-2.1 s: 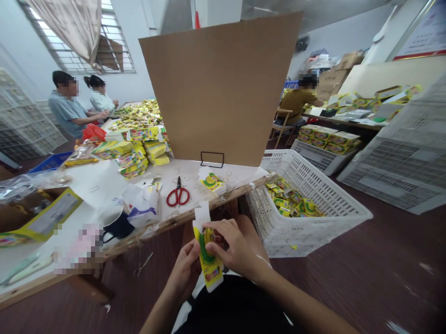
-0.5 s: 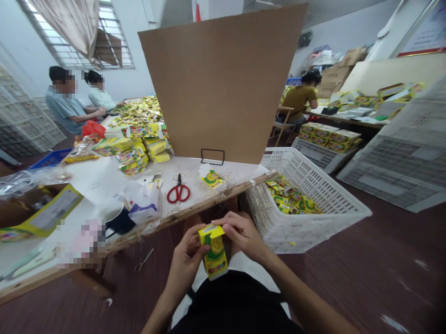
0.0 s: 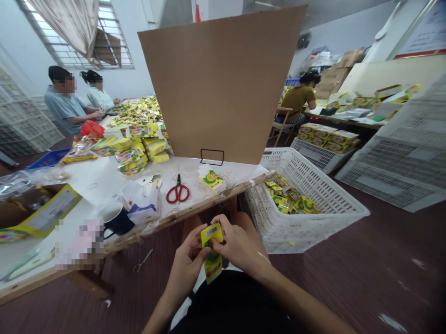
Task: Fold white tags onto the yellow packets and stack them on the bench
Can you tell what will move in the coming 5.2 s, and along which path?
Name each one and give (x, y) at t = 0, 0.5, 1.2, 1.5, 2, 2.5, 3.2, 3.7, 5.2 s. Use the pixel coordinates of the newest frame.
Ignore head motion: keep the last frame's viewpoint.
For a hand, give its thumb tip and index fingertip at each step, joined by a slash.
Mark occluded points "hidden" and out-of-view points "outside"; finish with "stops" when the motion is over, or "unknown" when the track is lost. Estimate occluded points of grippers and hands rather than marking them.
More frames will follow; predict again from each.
yellow packet with white flap: (212, 179) (212, 179) (210, 178) (191, 229) (198, 241) (205, 244) (210, 254) (207, 249) (284, 180)
left hand: (212, 249)/(207, 226) (208, 243)/(199, 219) (202, 240)/(202, 229) (188, 228)/(201, 223) (195, 237)/(203, 227) (202, 240)/(206, 230) (208, 251)/(203, 230) (206, 247)/(201, 226) (208, 246)/(197, 220)

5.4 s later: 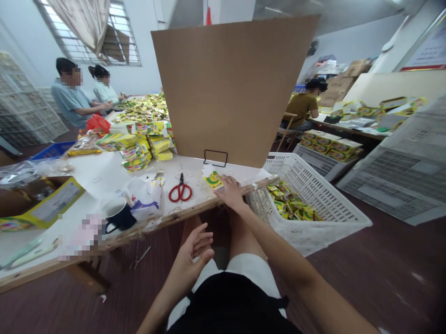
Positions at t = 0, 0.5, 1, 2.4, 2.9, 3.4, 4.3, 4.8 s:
yellow packet with white flap: (215, 181) (201, 213) (206, 237) (211, 253) (215, 259) (212, 257) (249, 193) hidden
left hand: (213, 249)/(207, 226) (189, 226)/(201, 224) (199, 234)/(205, 228) (205, 247)/(198, 225) (208, 248)/(200, 223) (209, 248)/(206, 226) (206, 243)/(195, 218) (196, 240)/(197, 230)
right hand: (219, 190)/(220, 182) (208, 215)/(208, 220) (209, 222)/(207, 214) (217, 238)/(213, 234) (218, 228)/(212, 220) (215, 236)/(211, 226) (245, 198)/(246, 196) (213, 191)/(215, 188)

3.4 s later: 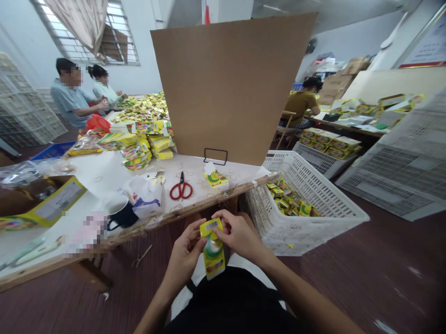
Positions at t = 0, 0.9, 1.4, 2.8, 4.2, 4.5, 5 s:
yellow packet with white flap: (213, 248) (248, 186) hidden hidden hidden hidden hidden
yellow packet with white flap: (216, 178) (216, 178) (213, 178) (206, 241) (213, 245) (212, 245) (217, 245)
left hand: (210, 242)/(206, 221) (207, 237)/(196, 213) (197, 234)/(198, 225) (200, 231)/(204, 227) (209, 242)/(207, 221) (210, 242)/(207, 221) (211, 241)/(204, 218)
right hand: (216, 230)/(211, 221) (244, 194)/(245, 191) (213, 188)/(215, 185) (207, 225)/(209, 237) (213, 233)/(209, 221) (214, 237)/(211, 222) (225, 218)/(222, 213)

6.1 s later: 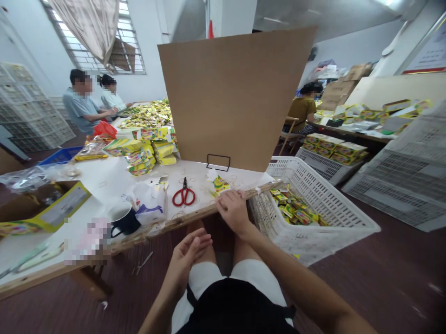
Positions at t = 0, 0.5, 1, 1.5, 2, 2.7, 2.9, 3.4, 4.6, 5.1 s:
yellow packet with white flap: (220, 195) (207, 253) (208, 248) (218, 259) (214, 253) (212, 254) (215, 256) (293, 180) hidden hidden
yellow packet with white flap: (221, 184) (221, 184) (221, 184) (221, 184) (221, 184) (221, 184) (221, 184) (221, 184) (208, 256) (211, 247)
left hand: (200, 236)/(205, 230) (198, 239)/(209, 233) (205, 239)/(205, 230) (213, 253)/(206, 236) (210, 248)/(206, 228) (210, 249)/(205, 227) (211, 250)/(206, 229) (214, 247)/(208, 229) (202, 243)/(209, 230) (207, 241)/(203, 227)
right hand: (217, 202)/(218, 206) (208, 242)/(204, 224) (211, 233)/(212, 236) (220, 237)/(216, 236) (220, 234)/(212, 227) (215, 242)/(212, 226) (215, 241)/(210, 229) (242, 193)/(242, 187) (210, 238)/(211, 214) (213, 234)/(212, 235)

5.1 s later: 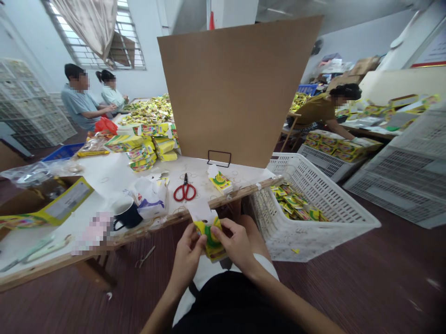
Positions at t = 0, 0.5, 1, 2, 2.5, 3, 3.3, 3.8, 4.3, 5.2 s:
yellow packet with white flap: (211, 239) (218, 253) (222, 252) (216, 249) (224, 231) (308, 210) hidden hidden hidden hidden
yellow packet with white flap: (220, 181) (220, 181) (220, 181) (220, 181) (220, 181) (218, 182) (221, 187) (208, 242) (208, 246) (219, 253)
left hand: (207, 235)/(203, 222) (211, 246)/(207, 226) (215, 247)/(205, 224) (214, 245)/(210, 224) (211, 239)/(201, 217) (208, 238)/(205, 224) (200, 228)/(204, 222) (200, 229)/(213, 224) (205, 233)/(208, 225) (215, 248)/(207, 231)
right hand: (213, 228)/(212, 229) (220, 231)/(217, 227) (222, 225)/(216, 216) (220, 240)/(216, 223) (236, 210)/(230, 205) (222, 192)/(221, 186) (219, 197)/(218, 200) (207, 244)/(204, 222) (211, 230)/(209, 236) (220, 228)/(217, 228)

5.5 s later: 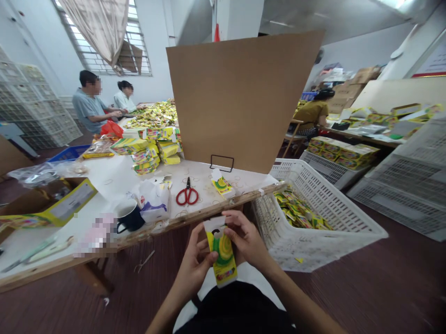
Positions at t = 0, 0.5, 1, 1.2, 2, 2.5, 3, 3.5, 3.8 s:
yellow packet with white flap: (222, 254) (218, 251) (236, 223) (285, 182) hidden hidden hidden hidden hidden
yellow packet with white flap: (222, 186) (222, 186) (222, 186) (222, 186) (199, 240) (206, 255) (206, 253) (203, 258) (206, 252)
left hand: (219, 251)/(207, 224) (216, 248)/(211, 227) (217, 247)/(205, 221) (215, 245)/(206, 224) (193, 227)/(206, 226) (199, 236)/(219, 242) (203, 238)/(215, 243) (209, 243)/(217, 237) (208, 239)/(214, 234)
right hand: (226, 229)/(222, 216) (220, 238)/(217, 227) (244, 211)/(240, 208) (249, 189)/(251, 179) (200, 271)/(201, 276) (211, 242)/(206, 234) (215, 239)/(212, 223) (217, 241)/(214, 240) (218, 237)/(218, 219)

